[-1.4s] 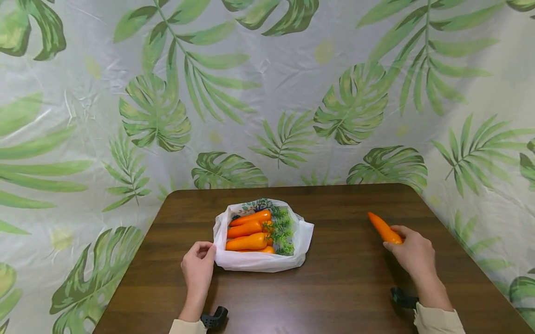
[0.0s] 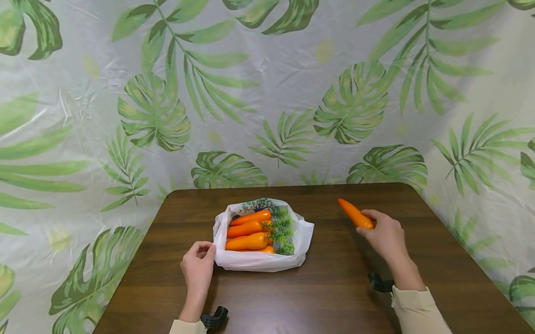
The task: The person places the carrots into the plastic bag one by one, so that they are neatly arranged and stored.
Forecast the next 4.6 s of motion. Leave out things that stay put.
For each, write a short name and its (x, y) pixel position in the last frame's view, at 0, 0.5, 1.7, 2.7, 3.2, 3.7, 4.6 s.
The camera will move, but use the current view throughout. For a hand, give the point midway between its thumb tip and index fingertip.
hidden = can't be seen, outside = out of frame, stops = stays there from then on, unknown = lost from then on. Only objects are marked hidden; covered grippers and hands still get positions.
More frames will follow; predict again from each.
orange carrot: (356, 215) (343, 211) (307, 205) (273, 208) (258, 213) (249, 214) (246, 217)
right hand: (362, 219) (349, 217) (315, 208) (282, 209) (269, 212) (260, 212) (254, 213)

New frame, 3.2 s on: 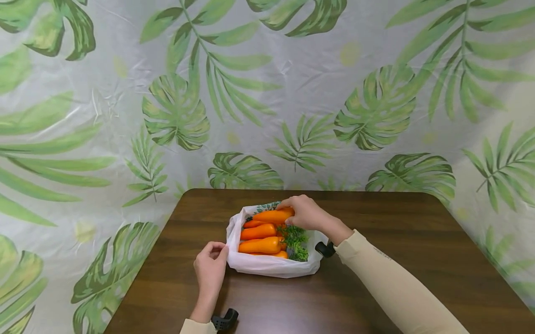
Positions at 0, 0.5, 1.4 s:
orange carrot: (273, 216) (264, 217) (260, 219)
right hand: (284, 216) (275, 215) (269, 216)

